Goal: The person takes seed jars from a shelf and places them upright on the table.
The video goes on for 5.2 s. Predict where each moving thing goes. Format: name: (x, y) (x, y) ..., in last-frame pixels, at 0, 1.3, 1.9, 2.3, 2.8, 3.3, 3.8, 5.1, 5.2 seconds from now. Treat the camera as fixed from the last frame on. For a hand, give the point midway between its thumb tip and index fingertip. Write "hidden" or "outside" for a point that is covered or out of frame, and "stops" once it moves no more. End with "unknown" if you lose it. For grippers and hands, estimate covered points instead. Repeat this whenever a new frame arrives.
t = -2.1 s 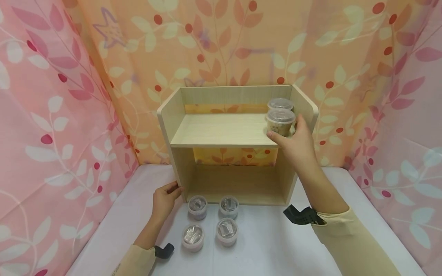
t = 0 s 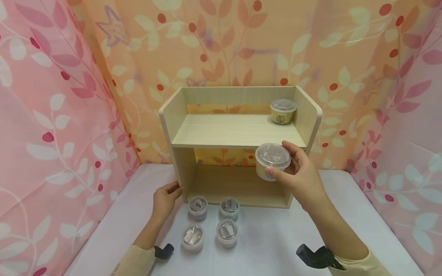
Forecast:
round clear lidded seed jar: (272, 161) (265, 195) (259, 206) (260, 208) stops
right hand: (275, 156) (266, 192) (259, 203) (260, 207) (260, 209) (279, 161) (278, 112) (277, 103) (277, 104)

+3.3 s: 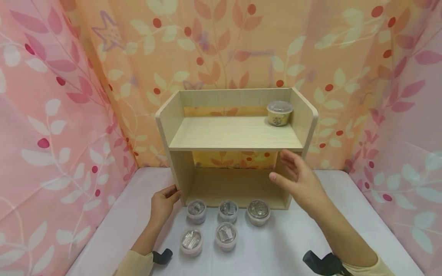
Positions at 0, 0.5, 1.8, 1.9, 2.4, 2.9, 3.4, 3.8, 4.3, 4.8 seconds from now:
round clear lidded seed jar: (280, 113) (280, 113) (273, 113) (273, 113) (270, 113) (266, 117) (270, 123) (274, 131) (279, 156) (276, 181)
right hand: (276, 163) (275, 114) (273, 105) (273, 106) (272, 104) (267, 106) (270, 112) (274, 121) (280, 148) (277, 175)

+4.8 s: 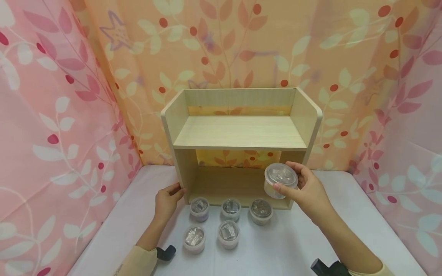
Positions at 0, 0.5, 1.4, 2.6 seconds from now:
round clear lidded seed jar: (280, 180) (275, 204) (266, 230) (260, 235)
right hand: (281, 175) (274, 199) (264, 228) (267, 227)

